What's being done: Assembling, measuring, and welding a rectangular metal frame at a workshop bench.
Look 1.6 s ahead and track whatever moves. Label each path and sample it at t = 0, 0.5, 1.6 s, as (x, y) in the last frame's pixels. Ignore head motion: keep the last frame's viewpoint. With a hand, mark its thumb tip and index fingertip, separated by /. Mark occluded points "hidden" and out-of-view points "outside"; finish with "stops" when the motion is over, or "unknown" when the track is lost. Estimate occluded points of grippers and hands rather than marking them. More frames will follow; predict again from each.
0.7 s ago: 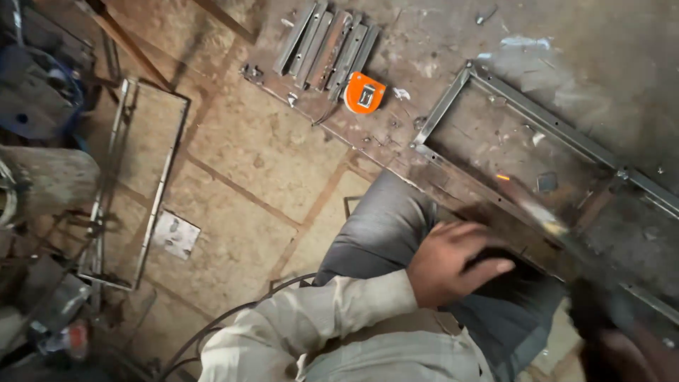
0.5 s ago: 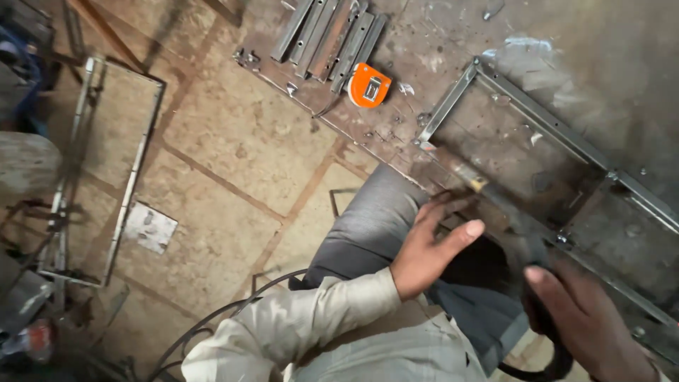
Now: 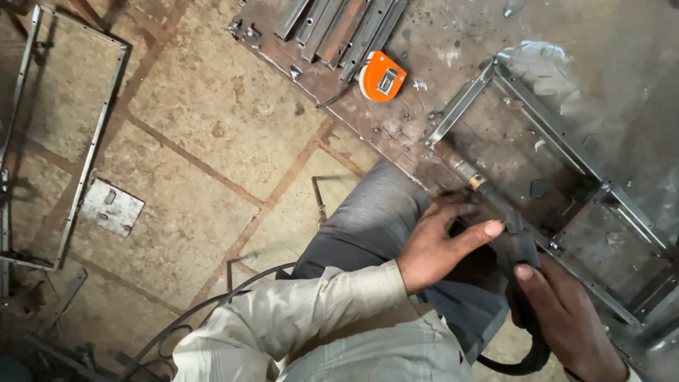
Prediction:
black MIG welding torch: (509, 221) (512, 222) (559, 168)
left hand: (495, 233)/(478, 210) (498, 233)/(484, 217) (557, 261)/(542, 184)
right hand: (522, 266)/(516, 276) (529, 271)/(515, 272) (561, 197)/(543, 205)

